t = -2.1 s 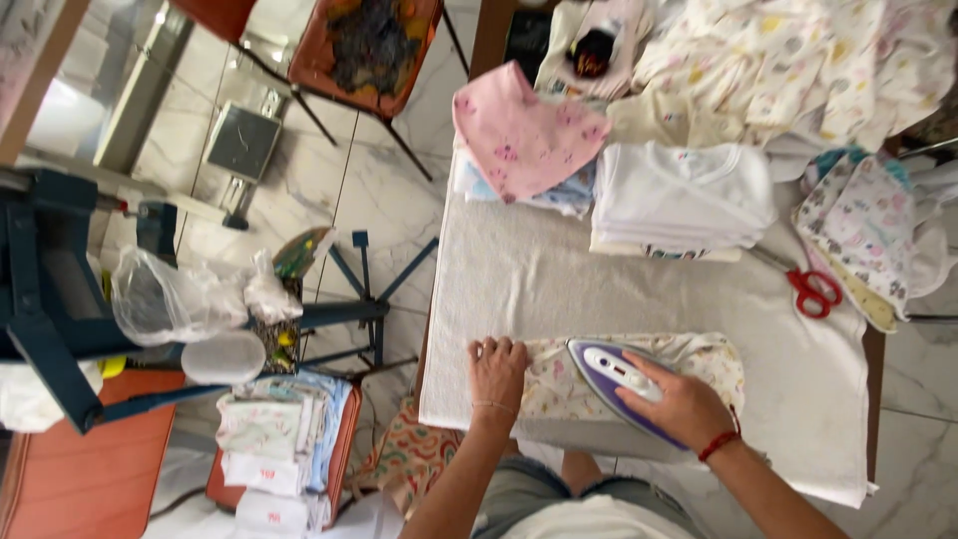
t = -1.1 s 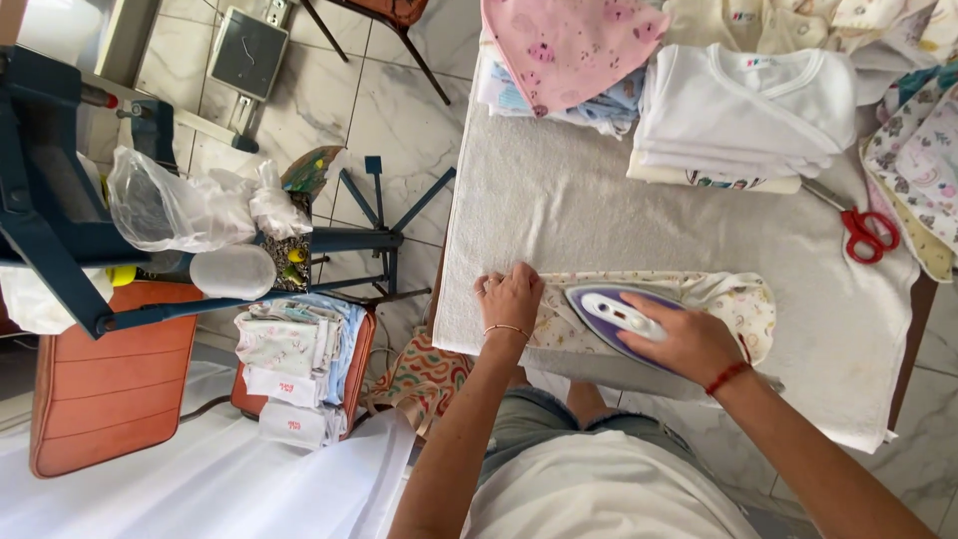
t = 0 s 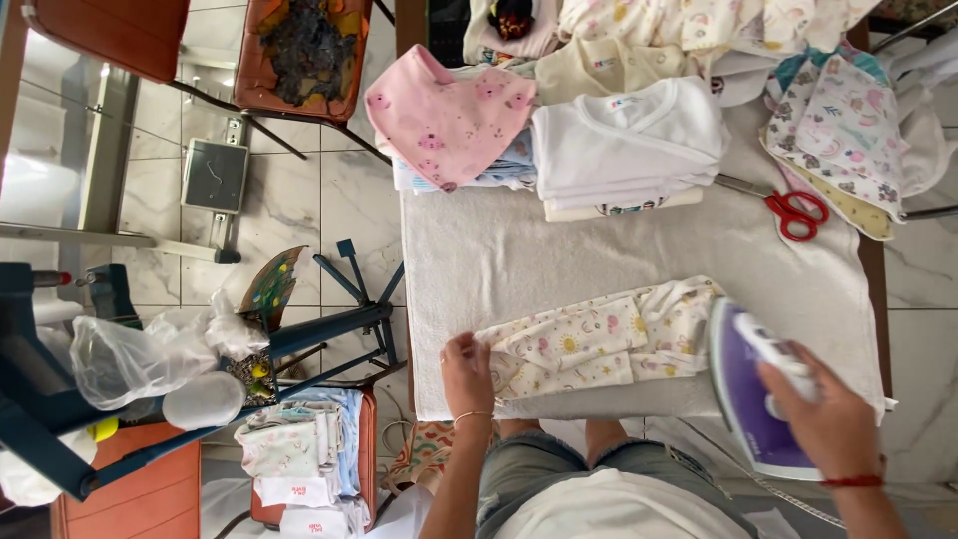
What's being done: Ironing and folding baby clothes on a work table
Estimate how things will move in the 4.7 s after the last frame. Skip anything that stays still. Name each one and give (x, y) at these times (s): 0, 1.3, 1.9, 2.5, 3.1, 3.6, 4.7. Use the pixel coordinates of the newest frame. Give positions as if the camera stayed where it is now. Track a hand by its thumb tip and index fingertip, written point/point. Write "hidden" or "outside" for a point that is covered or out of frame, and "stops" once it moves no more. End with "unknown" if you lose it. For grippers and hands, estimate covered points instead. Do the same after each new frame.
purple and white iron: (763, 389) (816, 342) stops
cream patterned baby onesie: (596, 340) (601, 341) (631, 334) (628, 319) (633, 328) (631, 332) (645, 353)
left hand: (488, 345)/(475, 339) (536, 351)/(507, 355) (647, 389)/(626, 337) (631, 341)/(613, 294) (599, 285)/(591, 284) (635, 289)/(625, 291) (668, 361)/(643, 327)
right hand: (764, 369)/(785, 344) (701, 302)/(683, 284) (658, 341)/(636, 317) (649, 316)/(658, 282) (697, 365)/(705, 356) (683, 353)/(702, 353) (694, 357)/(703, 352)

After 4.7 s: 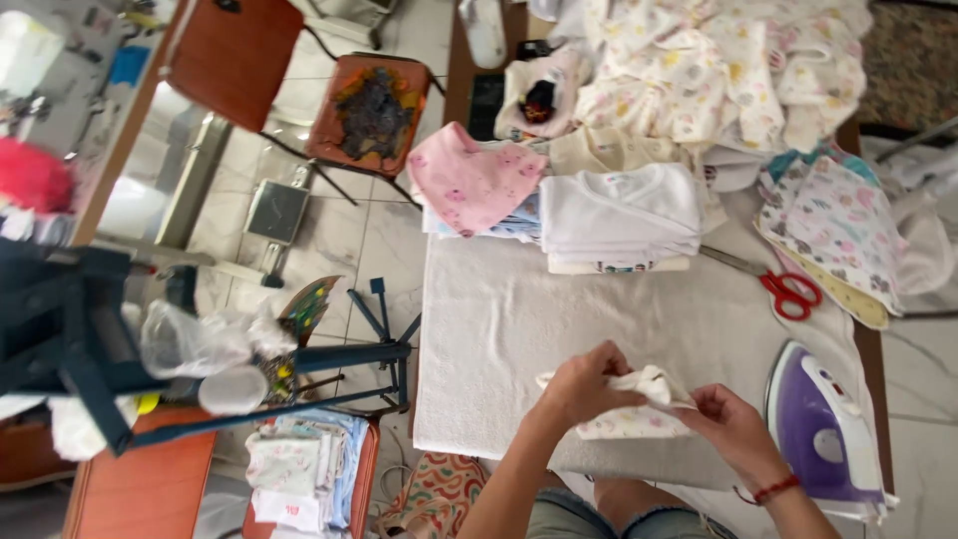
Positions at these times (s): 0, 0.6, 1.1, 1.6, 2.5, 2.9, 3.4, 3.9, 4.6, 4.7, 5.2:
cream patterned baby onesie: (632, 404) (463, 479) (316, 498) (268, 455) stops
cream patterned baby onesie: hidden hidden hidden hidden hidden hidden (715, 68) outside (629, 402) (673, 415) (575, 349)
left hand: (641, 405)/(623, 372) (370, 529)/(369, 497) (250, 538)/(251, 525) (236, 496)/(234, 506) (375, 453)/(379, 442) (483, 412)/(495, 405) (562, 439)/(573, 428) unknown
right hand: (676, 413)/(685, 409) (466, 500)/(467, 470) (292, 510)/(312, 475) (313, 472)/(326, 465) (406, 448)/(411, 437) (582, 361)/(576, 349) (721, 93)/(747, 91) outside (713, 484)/(696, 485) outside/(768, 523) (564, 459)/(561, 450)

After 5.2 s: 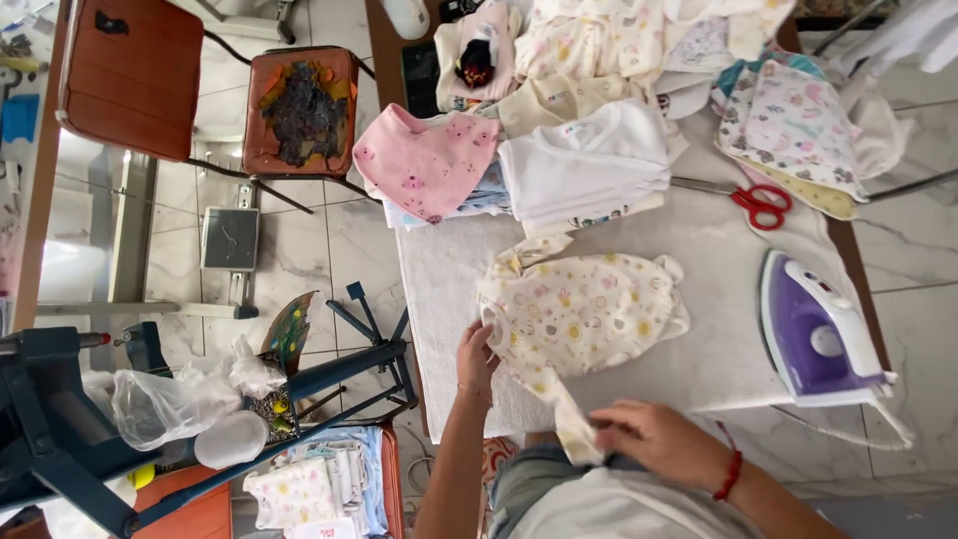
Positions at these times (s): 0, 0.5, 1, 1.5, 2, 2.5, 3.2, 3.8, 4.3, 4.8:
purple and white iron: (819, 329) (819, 329) (819, 329) (819, 329) (819, 329) (819, 329) (819, 329) (819, 329) (810, 317) (564, 316)
cream patterned baby onesie: (581, 314) (579, 309) (578, 315) (584, 332) (590, 343) (586, 342) (584, 328) (588, 322) (592, 333) (573, 349)
left hand: (493, 327)/(493, 314) (533, 379)/(519, 385) (510, 384)/(509, 389) (524, 406)/(513, 410) (514, 317)/(490, 310) (517, 302)/(509, 305) (596, 325)/(601, 314) (649, 364)/(631, 299) (542, 393)/(552, 374) (510, 401)/(502, 409)
right hand: (598, 430)/(591, 420) (633, 337)/(639, 317) (630, 348)/(641, 345) (643, 363)/(664, 354) (661, 284)/(651, 280) (627, 290)/(616, 278) (650, 288)/(647, 291) (673, 292)/(686, 288) (810, 312)/(851, 289) (551, 337)/(540, 304)

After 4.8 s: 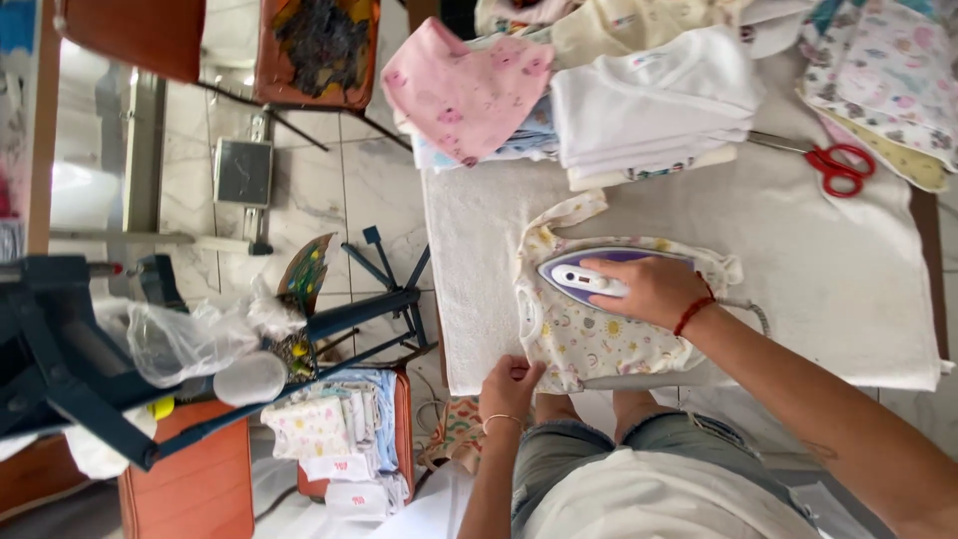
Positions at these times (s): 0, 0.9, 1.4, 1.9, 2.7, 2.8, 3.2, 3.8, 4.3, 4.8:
purple and white iron: (606, 279) (617, 284) (616, 339) (629, 337) (626, 321) (626, 315) (662, 340) (629, 312) (647, 327) (824, 317)
cream patterned baby onesie: (614, 314) (613, 312) (616, 297) (628, 294) (628, 294) (628, 294) (628, 294) (628, 294) (633, 288) (675, 311)
left hand: (541, 364)/(530, 370) (536, 384)/(530, 388) (524, 402)/(527, 400) (490, 360)/(492, 368) (508, 354)/(500, 355) (514, 343)/(502, 329) (583, 308)/(573, 270) (534, 305)/(522, 272) (518, 249)/(515, 247) (576, 288)/(568, 300)
right hand: (597, 301)/(585, 265) (602, 310)/(587, 273) (606, 383)/(575, 349) (620, 361)/(595, 321) (616, 309)/(634, 274) (633, 310)/(656, 281) (689, 318)/(721, 304) (646, 295)/(673, 272) (637, 341)/(616, 294) (844, 310)/(878, 273)

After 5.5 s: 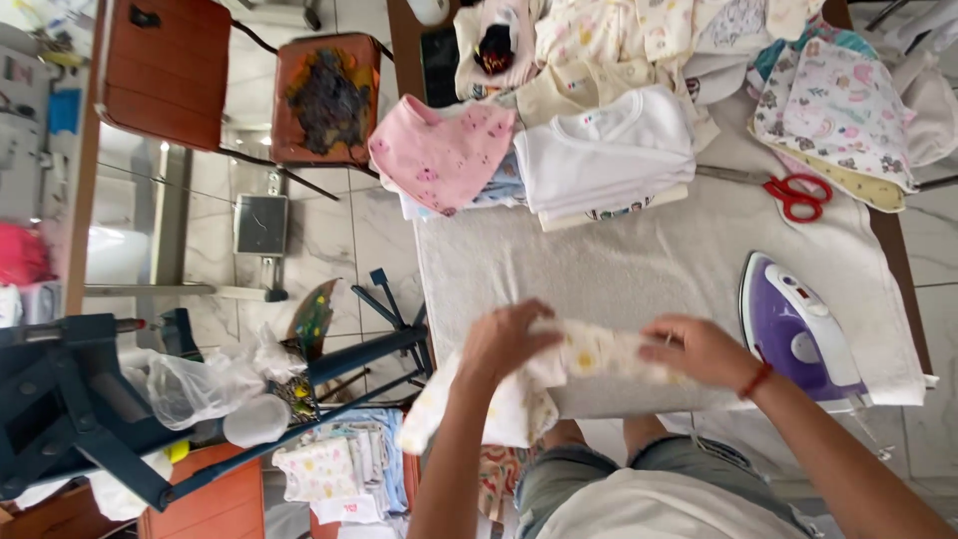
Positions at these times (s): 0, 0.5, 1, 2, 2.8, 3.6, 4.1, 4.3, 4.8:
purple and white iron: (796, 332) (796, 332) (796, 332) (796, 332) (781, 322) (647, 330) (598, 315) (599, 317) (624, 320)
cream patterned baby onesie: (524, 374) (519, 355) (515, 349) (519, 350) (520, 354) (505, 356) (501, 355) (502, 366) (500, 356)
left hand: (554, 340)/(546, 314) (633, 344)/(643, 310) (606, 328)/(611, 310) (578, 338)/(599, 303) (660, 347)/(682, 331) (557, 330)/(560, 329) (537, 318)/(538, 315) stops
right hand: (645, 351)/(640, 342) (801, 312)/(838, 292) (704, 321)/(711, 318) (682, 315)/(684, 307) (761, 307)/(795, 285) (621, 340)/(620, 307) (574, 303)/(599, 284) (564, 293)/(593, 274) (604, 305)/(631, 289)

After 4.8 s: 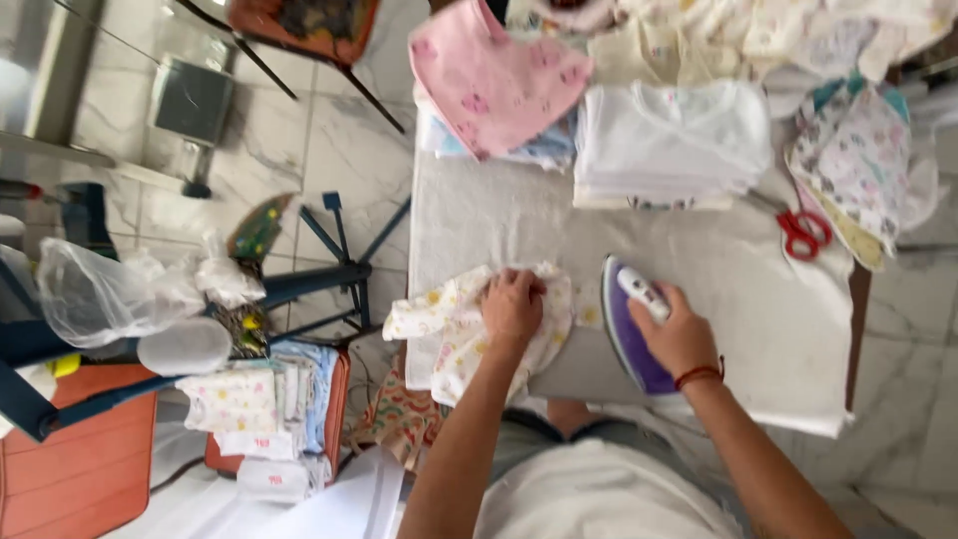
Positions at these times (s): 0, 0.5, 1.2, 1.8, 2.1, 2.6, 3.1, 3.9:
purple and white iron: (641, 323) (780, 329) (780, 329) (768, 326) (677, 319) (551, 288) (609, 277) (809, 350)
cream patterned baby onesie: (494, 329) (508, 341) (601, 373) (600, 355) (600, 355) (599, 365) (599, 365) (688, 386)
left hand: (536, 296)/(536, 296) (493, 312)/(466, 295) (517, 333)/(505, 310) (525, 266)/(516, 266) (521, 271)/(520, 256) (455, 281)/(455, 270) (484, 306)/(486, 303) (691, 389)/(697, 353)
right hand: (629, 305)/(653, 293) (749, 304)/(812, 265) (640, 374)/(642, 360) (778, 320)/(811, 303) (684, 331)/(685, 293) (552, 300)/(535, 268) (599, 290)/(590, 253) (700, 380)/(697, 380)

